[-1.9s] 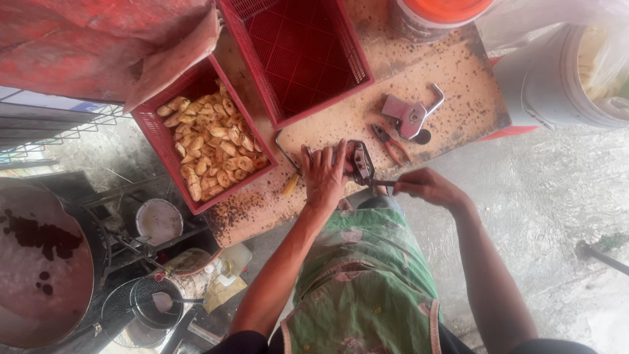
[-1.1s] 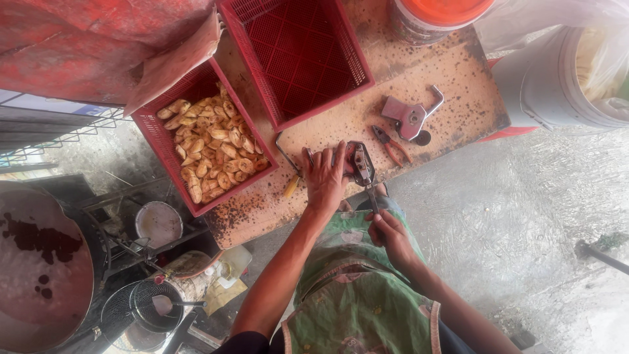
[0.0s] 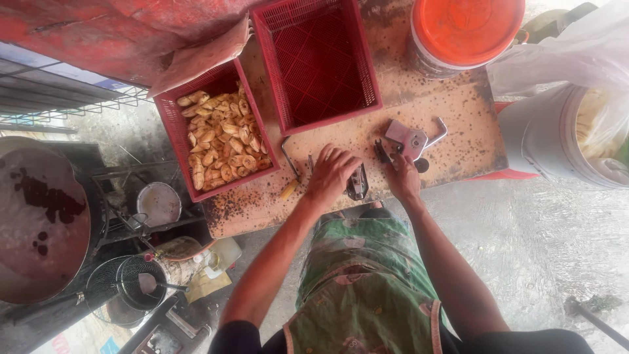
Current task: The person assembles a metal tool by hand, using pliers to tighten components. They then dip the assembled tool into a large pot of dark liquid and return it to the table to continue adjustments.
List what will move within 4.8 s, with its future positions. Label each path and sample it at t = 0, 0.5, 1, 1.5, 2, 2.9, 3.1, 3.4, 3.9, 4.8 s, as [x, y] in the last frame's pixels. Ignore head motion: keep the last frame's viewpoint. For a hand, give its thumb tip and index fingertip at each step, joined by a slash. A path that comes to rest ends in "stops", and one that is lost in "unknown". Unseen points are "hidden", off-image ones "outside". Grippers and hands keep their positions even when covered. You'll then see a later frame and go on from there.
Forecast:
red and steel pasta machine: [353, 181] [353, 185] [335, 179] stops
left hand: [344, 165]/[359, 158] [354, 163]/[354, 160] [357, 163]/[358, 150] [357, 159]/[353, 156] [353, 163]/[345, 158] [354, 161]/[350, 166] [346, 155]/[347, 166] [352, 161]/[349, 168] [357, 159]/[354, 165] [357, 165]/[351, 162]
right hand: [385, 160]/[390, 154] [353, 197]/[359, 193] stops

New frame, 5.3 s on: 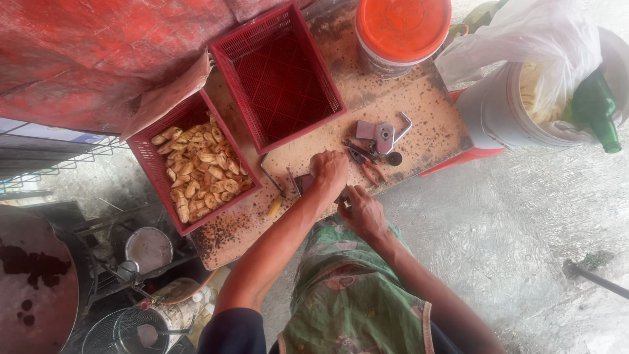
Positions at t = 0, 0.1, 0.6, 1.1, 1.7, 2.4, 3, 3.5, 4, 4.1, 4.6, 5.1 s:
red and steel pasta machine: [313, 185] [313, 184] [313, 185] [330, 186] [331, 182] [326, 181] [326, 181] [326, 181] [326, 182] [324, 180] [319, 186] [321, 186]
slim metal wrench: [362, 150] [362, 150] [362, 150] [362, 150] [362, 150] [362, 150] [362, 150] [362, 150] [362, 150] [362, 150] [371, 152] [379, 153]
left hand: [335, 168]/[329, 171] [336, 167]/[330, 171] [332, 165]/[328, 168] [330, 169]/[325, 173] [331, 172]/[328, 170] [334, 145]/[336, 143] [361, 160]/[361, 158] [333, 147]/[335, 151] [319, 203]/[313, 172] [333, 200]/[311, 180] [335, 195]/[307, 185] [331, 203]/[309, 185]
right hand: [341, 203]/[345, 199] [341, 201]/[347, 199] [341, 201]/[347, 198] [340, 200]/[348, 197] [342, 202]/[344, 198] [370, 172]/[369, 168] [361, 177]/[362, 169] [356, 184]/[357, 182] [331, 194]/[344, 184] [330, 191]/[344, 181] [340, 164]/[342, 160] [388, 152]/[385, 150]

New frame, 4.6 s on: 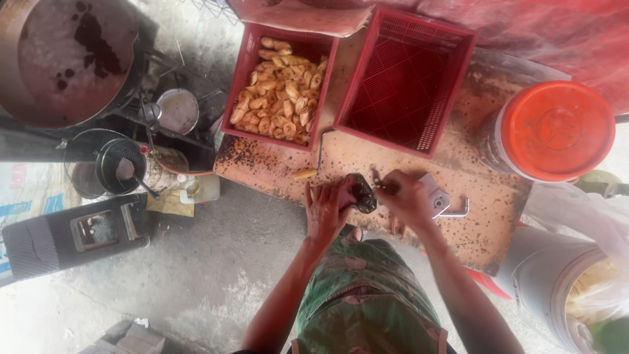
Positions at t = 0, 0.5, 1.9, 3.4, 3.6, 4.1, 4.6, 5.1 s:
red and steel pasta machine: [352, 194] [351, 193] [198, 232] [26, 152] outside [20, 88] outside outside
slim metal wrench: [411, 203] [416, 210] hidden [108, 73] [65, 48] [21, 37] [113, 81] [100, 64]
left hand: [352, 208]/[340, 181] [342, 210]/[338, 181] [258, 218]/[258, 219] [95, 157]/[99, 159] [53, 121]/[57, 130] [86, 91]/[87, 92] [49, 144]/[56, 144] [51, 129]/[57, 126]
right hand: [379, 190]/[383, 188] [423, 217]/[422, 212] [240, 209]/[233, 205] [129, 55]/[128, 56] [82, 14]/[82, 16] outside [132, 72]/[131, 71] [119, 47]/[118, 48]

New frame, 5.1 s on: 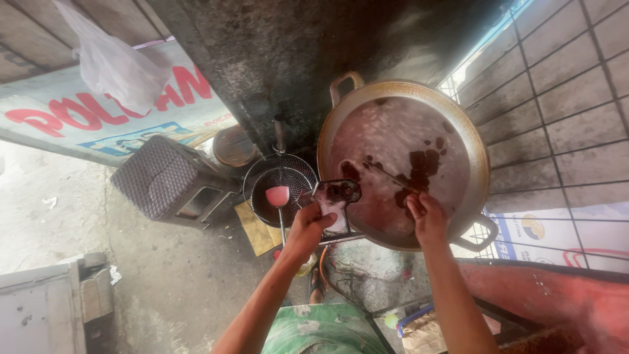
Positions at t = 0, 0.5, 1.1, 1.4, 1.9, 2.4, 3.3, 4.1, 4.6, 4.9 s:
red and steel pasta machine: [333, 207] [385, 211] [382, 210] [356, 216] [358, 213] [390, 210] [366, 215] [385, 214] [390, 216] [390, 216]
slim metal wrench: [393, 179] [443, 201] [447, 192] [427, 184] [428, 178] [454, 206] [431, 178] [455, 195] [448, 212] [448, 211]
left hand: [335, 215]/[336, 211] [385, 216]/[375, 221] [382, 218]/[375, 222] [355, 227]/[355, 227] [357, 221]/[357, 219] [390, 216]/[388, 214] [366, 227]/[366, 225] [383, 221]/[382, 219] [391, 222]/[391, 220] [391, 222]/[390, 221]
right hand: [423, 193]/[420, 191] [495, 216]/[492, 210] [495, 215]/[494, 209] [446, 199]/[446, 197] [454, 198]/[453, 194] [507, 226]/[506, 220] [452, 195]/[451, 190] [502, 219]/[499, 215] [498, 229]/[496, 222] [497, 229]/[496, 222]

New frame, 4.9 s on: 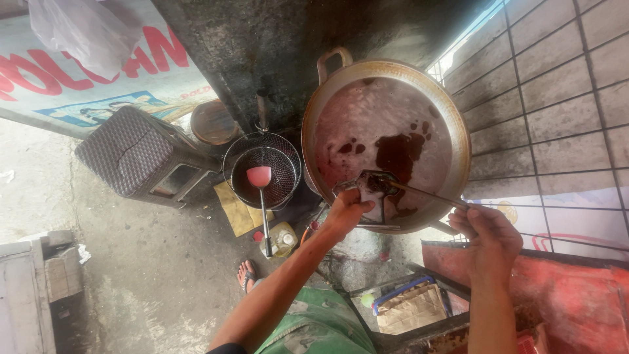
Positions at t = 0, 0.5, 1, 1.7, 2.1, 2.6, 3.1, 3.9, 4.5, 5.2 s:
red and steel pasta machine: [371, 199] [370, 198] [340, 209] [365, 196] [371, 196] [369, 194] [340, 204] [374, 193] [375, 195] [349, 202]
slim metal wrench: [429, 195] [429, 190] [404, 174] [432, 186] [426, 194] [423, 193] [406, 170] [440, 187] [432, 194] [406, 168]
left hand: [372, 204]/[372, 203] [370, 205]/[369, 203] [341, 218]/[342, 216] [364, 202]/[362, 203] [372, 202]/[365, 204] [369, 199]/[368, 198] [340, 213]/[341, 210] [374, 200]/[371, 200] [376, 200]/[375, 200] [350, 213]/[347, 216]
right hand: [474, 213]/[473, 206] [472, 212]/[471, 207] [417, 180]/[415, 179] [476, 212]/[472, 208] [471, 216]/[469, 212] [466, 212]/[464, 208] [419, 182]/[417, 178] [492, 213]/[489, 208] [480, 215]/[477, 210] [424, 185]/[423, 182]

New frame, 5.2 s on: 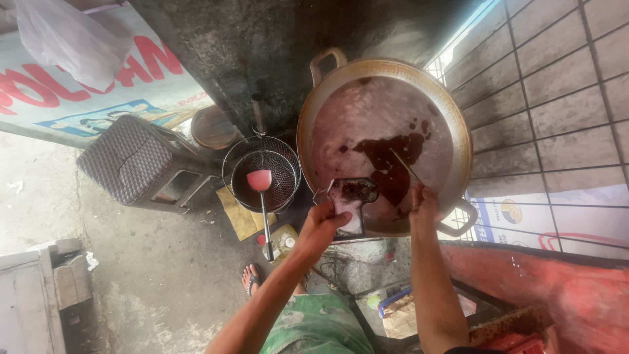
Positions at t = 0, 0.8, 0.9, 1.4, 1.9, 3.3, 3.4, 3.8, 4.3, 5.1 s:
red and steel pasta machine: [347, 206] [365, 198] [372, 199] [372, 201] [387, 201] [380, 214] [378, 214] [371, 231] [345, 246] [343, 235]
slim metal wrench: [407, 167] [441, 187] [433, 193] [422, 196] [420, 197] hidden hidden hidden hidden hidden
left hand: [348, 217]/[345, 220] [366, 205]/[358, 208] [371, 207]/[361, 211] [375, 209]/[365, 214] [404, 213]/[401, 215] [399, 231]/[392, 236] [396, 234]/[390, 239] [384, 262]/[375, 267] [349, 305]/[353, 288] [347, 288]/[352, 279]
right hand: [426, 185]/[425, 181] [483, 210]/[479, 205] [486, 215]/[484, 211] [475, 212]/[474, 206] [423, 200]/[425, 194] [423, 213]/[418, 219] [427, 221]/[420, 226] [402, 256]/[400, 262] [371, 311]/[358, 316] [356, 305]/[349, 302]

